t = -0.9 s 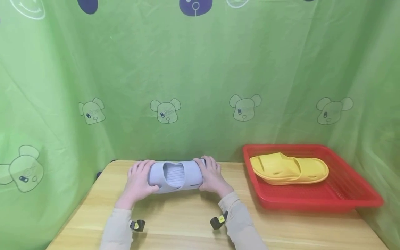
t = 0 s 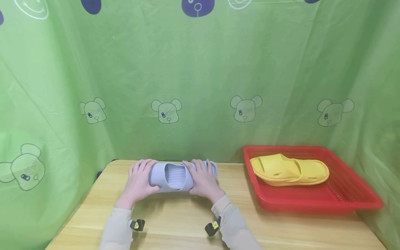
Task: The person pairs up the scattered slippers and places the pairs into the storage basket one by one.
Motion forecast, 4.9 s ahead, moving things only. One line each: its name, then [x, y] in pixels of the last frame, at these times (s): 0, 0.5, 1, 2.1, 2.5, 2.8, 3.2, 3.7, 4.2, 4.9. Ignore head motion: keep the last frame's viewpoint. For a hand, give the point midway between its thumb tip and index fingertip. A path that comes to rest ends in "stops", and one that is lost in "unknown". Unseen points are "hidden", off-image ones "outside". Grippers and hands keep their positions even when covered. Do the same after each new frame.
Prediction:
stacked pair of lavender slippers: [174, 176] [173, 177] [172, 178] [176, 175] [179, 173] [184, 171] [190, 170] [201, 169] [216, 166] [237, 164]
left hand: [169, 173] [167, 173] [166, 174] [169, 172] [172, 171] [174, 169] [177, 168] [180, 170] [185, 173] [191, 176]
right hand: [197, 176] [195, 176] [194, 178] [198, 174] [201, 172] [206, 170] [212, 169] [221, 167] [237, 164] [256, 165]

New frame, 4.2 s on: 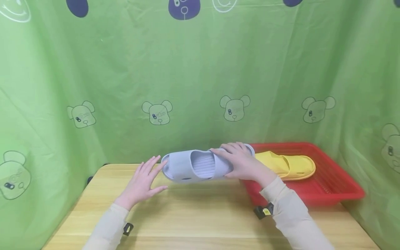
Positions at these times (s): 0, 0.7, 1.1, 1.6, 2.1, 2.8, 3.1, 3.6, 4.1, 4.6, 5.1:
stacked pair of lavender slippers: [207, 165] [227, 162] [239, 161] [252, 162] [259, 163] [272, 161] [279, 161] [292, 164] [300, 165] [302, 167] [303, 168]
left hand: [177, 173] [183, 176] [189, 177] [193, 177] [200, 177] [207, 175] unknown
right hand: [227, 162] [245, 162] [257, 161] [268, 162] [277, 162] [291, 161] [298, 161] [311, 163] [319, 165] [322, 166] [322, 166]

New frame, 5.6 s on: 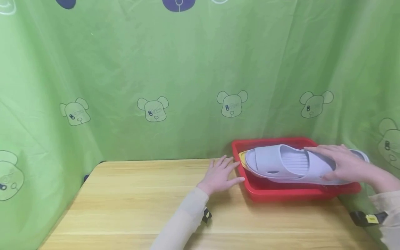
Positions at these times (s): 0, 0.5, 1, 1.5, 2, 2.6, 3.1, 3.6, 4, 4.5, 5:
stacked pair of lavender slippers: [302, 164] [302, 166] [300, 167] [296, 167] [297, 170] [297, 171] stops
right hand: [321, 162] [321, 164] [320, 164] [315, 164] [315, 166] [312, 169] [311, 169] [311, 169] [314, 169] [315, 170] [303, 167]

